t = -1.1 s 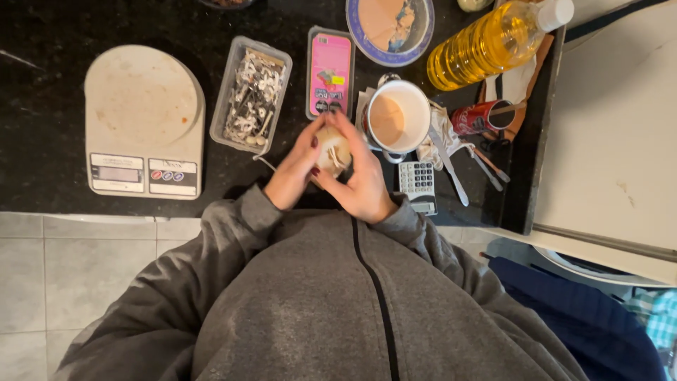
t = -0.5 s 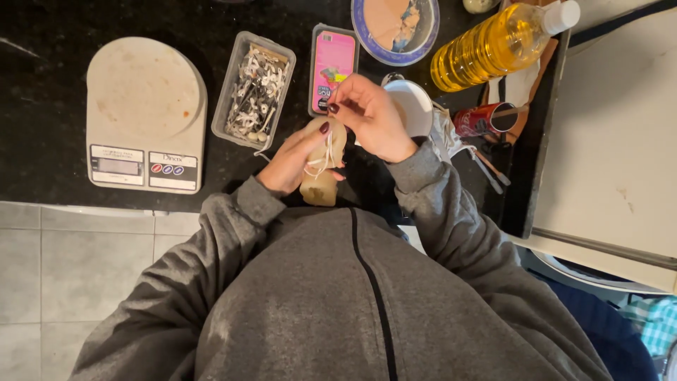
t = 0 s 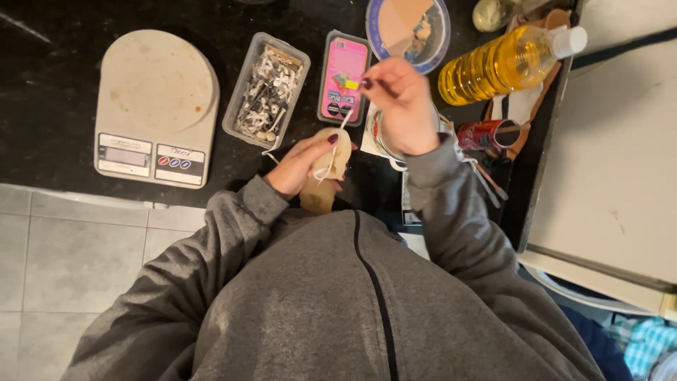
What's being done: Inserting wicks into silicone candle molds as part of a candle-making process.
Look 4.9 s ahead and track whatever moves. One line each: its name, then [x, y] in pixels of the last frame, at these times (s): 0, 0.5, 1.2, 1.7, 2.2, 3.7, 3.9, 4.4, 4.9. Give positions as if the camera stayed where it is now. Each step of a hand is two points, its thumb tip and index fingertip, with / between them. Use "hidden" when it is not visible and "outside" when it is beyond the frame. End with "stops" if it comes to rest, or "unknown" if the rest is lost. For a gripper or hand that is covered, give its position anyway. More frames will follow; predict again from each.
cream silicone candle mold: [331, 153] [333, 155] [334, 159] [336, 143] [337, 133] [337, 133] [331, 155] [347, 146] [338, 142]
cream silicone candle mold: [317, 197] [317, 197] [317, 197] [317, 197] [317, 197] [346, 173] [364, 177] [374, 175] hidden
white wick string: [343, 125] [337, 127] [363, 104] [346, 106] [353, 111] [319, 98] [307, 120] [317, 125] [310, 124]
left hand: [329, 138]/[349, 141] [330, 137]/[351, 131] [332, 148]/[350, 139] [330, 137]/[335, 119] [341, 116]/[344, 111] [309, 194]/[329, 177] [324, 197]/[340, 185] [311, 173]/[318, 160] [309, 177]/[316, 165]
right hand: [363, 88]/[367, 82] [353, 103]/[356, 95] [407, 38]/[413, 30] [378, 70]/[379, 65] [363, 84]/[361, 74] [336, 190]/[343, 155] [366, 194]/[357, 165] [368, 192]/[368, 158] [337, 157]/[355, 127]

